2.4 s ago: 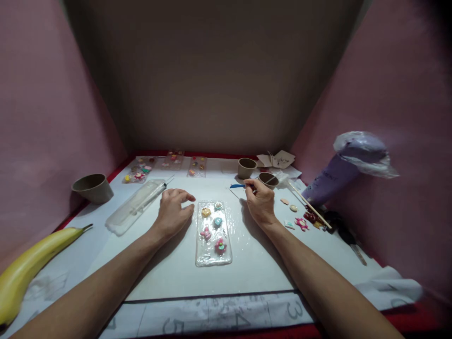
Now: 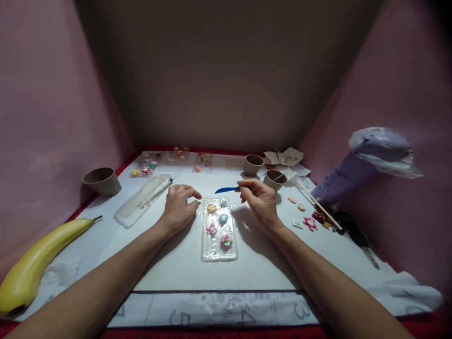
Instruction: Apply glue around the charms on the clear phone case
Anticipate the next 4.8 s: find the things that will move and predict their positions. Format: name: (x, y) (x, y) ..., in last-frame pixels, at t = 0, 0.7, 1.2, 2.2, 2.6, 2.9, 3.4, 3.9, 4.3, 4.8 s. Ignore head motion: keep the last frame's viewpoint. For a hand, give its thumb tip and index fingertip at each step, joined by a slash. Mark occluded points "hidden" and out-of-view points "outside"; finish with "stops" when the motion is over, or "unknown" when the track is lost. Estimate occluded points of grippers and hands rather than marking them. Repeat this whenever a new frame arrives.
small blue plastic spatula: (229, 189) (216, 200) (217, 200) (222, 195) (224, 193) (227, 189) (230, 188) (231, 187) (233, 186) (246, 182)
left hand: (195, 201)/(201, 200) (193, 204)/(201, 207) (193, 204)/(202, 208) (193, 205)/(204, 207) (192, 206)/(204, 207) (192, 205)/(203, 206) (192, 205)/(204, 206) (192, 207)/(205, 208) (192, 204)/(203, 204) (194, 202)/(201, 199)
right hand: (241, 187)/(238, 183) (230, 200)/(222, 197) (232, 200)/(224, 196) (236, 195)/(230, 190) (237, 194)/(232, 188) (241, 190)/(236, 185) (243, 188)/(239, 183) (244, 187)/(240, 183) (246, 186)/(242, 181) (258, 182)/(251, 178)

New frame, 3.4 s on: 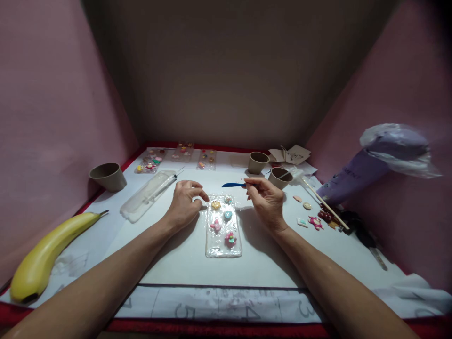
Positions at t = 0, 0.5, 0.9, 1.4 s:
small blue plastic spatula: (235, 185) (236, 184) (237, 183) (251, 179)
right hand: (249, 185)/(245, 180) (249, 184)/(245, 180) (251, 183)/(247, 178) (263, 179)/(257, 175)

